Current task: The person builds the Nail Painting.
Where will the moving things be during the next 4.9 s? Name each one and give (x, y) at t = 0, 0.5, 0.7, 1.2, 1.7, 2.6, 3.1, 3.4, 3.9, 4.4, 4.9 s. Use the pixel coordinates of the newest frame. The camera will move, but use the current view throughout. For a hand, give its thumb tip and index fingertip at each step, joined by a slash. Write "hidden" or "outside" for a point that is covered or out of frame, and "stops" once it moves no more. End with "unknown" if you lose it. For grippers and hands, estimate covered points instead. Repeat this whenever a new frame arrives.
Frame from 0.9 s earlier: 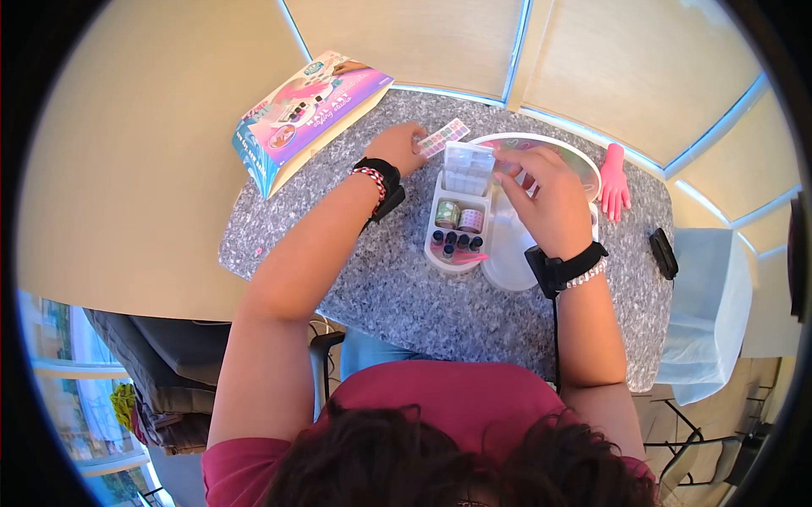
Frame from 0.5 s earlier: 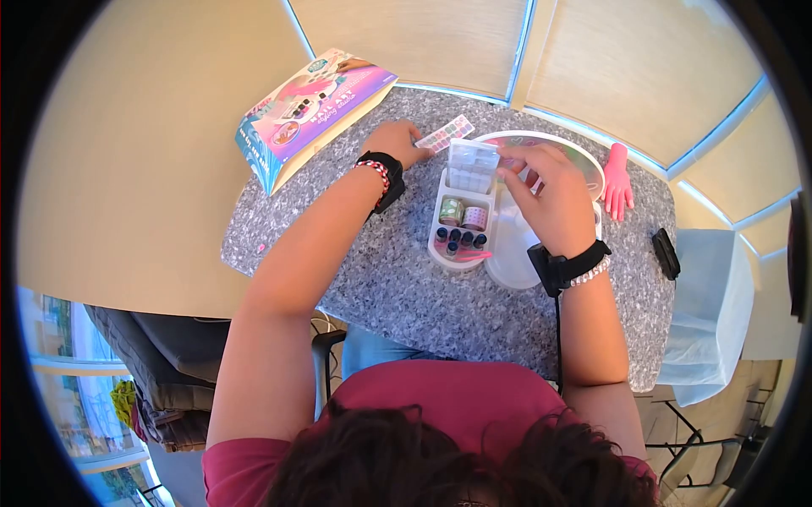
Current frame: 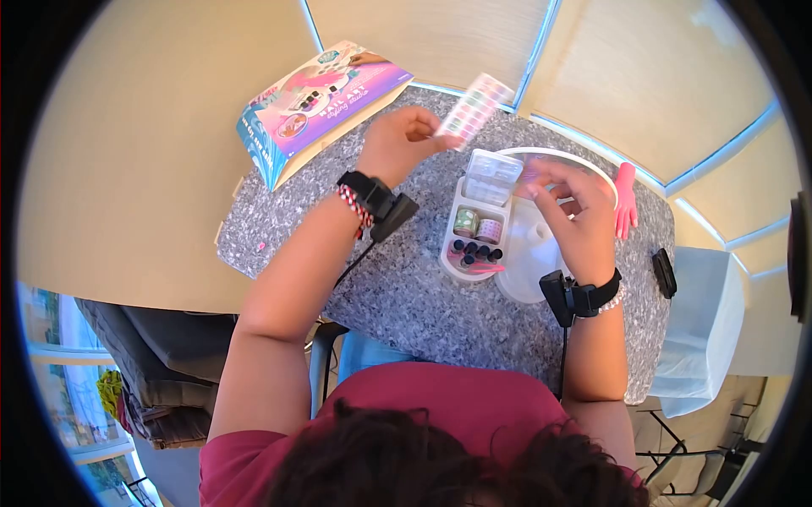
colorful nail sticker sheet: (472, 112) (523, 192) (520, 199) (539, 211) (537, 217) (584, 240) stops
white nail art station: (527, 228) (527, 228) (527, 228) (527, 228) (527, 228) (527, 228) (527, 228) (527, 228) (527, 228) (581, 252) (552, 237)
small clear sticker sheet: hidden hidden hidden (476, 167) (476, 167) (472, 185) (560, 234) (545, 220) (543, 218) hidden hidden
left hand: (455, 143)/(441, 137) (444, 180)/(441, 176) (452, 201)/(458, 193) (488, 213)/(488, 192) (472, 167)/(477, 153) (461, 180)/(451, 172) (507, 201)/(505, 198) (506, 199)/(502, 197) (502, 204)/(500, 201) (466, 211)/(468, 164) (451, 226)/(448, 187)
right hand: (530, 192)/(532, 171) (541, 193)/(547, 190) (535, 197)/(540, 194) (559, 207)/(563, 201) (542, 217)/(549, 211) (670, 255)/(665, 249) (662, 259)/(654, 251) (658, 260)/(650, 253) (651, 258)/(644, 251) (633, 233)/(622, 223) (614, 218)/(634, 201)

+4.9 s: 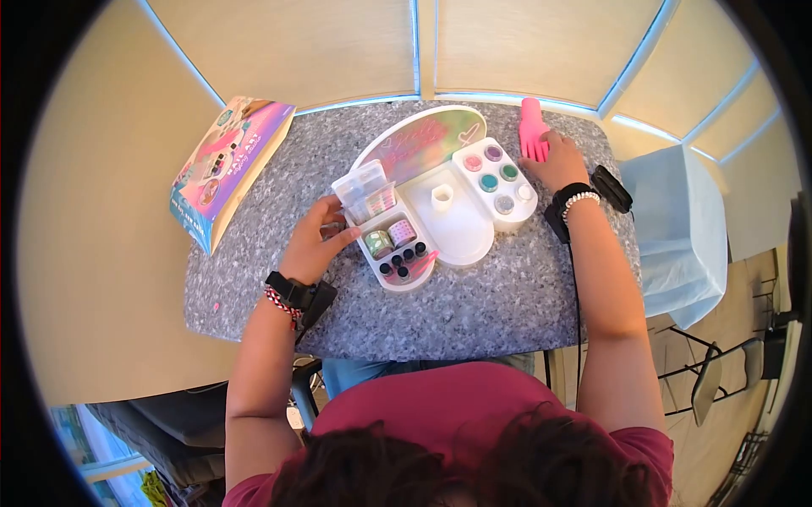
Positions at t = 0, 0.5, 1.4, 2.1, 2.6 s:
white nail art station: (443, 200) (445, 198) (433, 199) (441, 184) (463, 164)
pink practice hand: (534, 131) (524, 143) (431, 196) (452, 180) (452, 180)
left hand: (356, 229)/(345, 194) (358, 232)/(346, 199) (359, 231)/(348, 198) (323, 206)/(342, 205) (339, 166)/(364, 164)
right hand: (531, 157)/(547, 132) (551, 167)/(532, 136) (464, 242)/(448, 203) (547, 167)/(539, 155) (552, 176)/(538, 163)

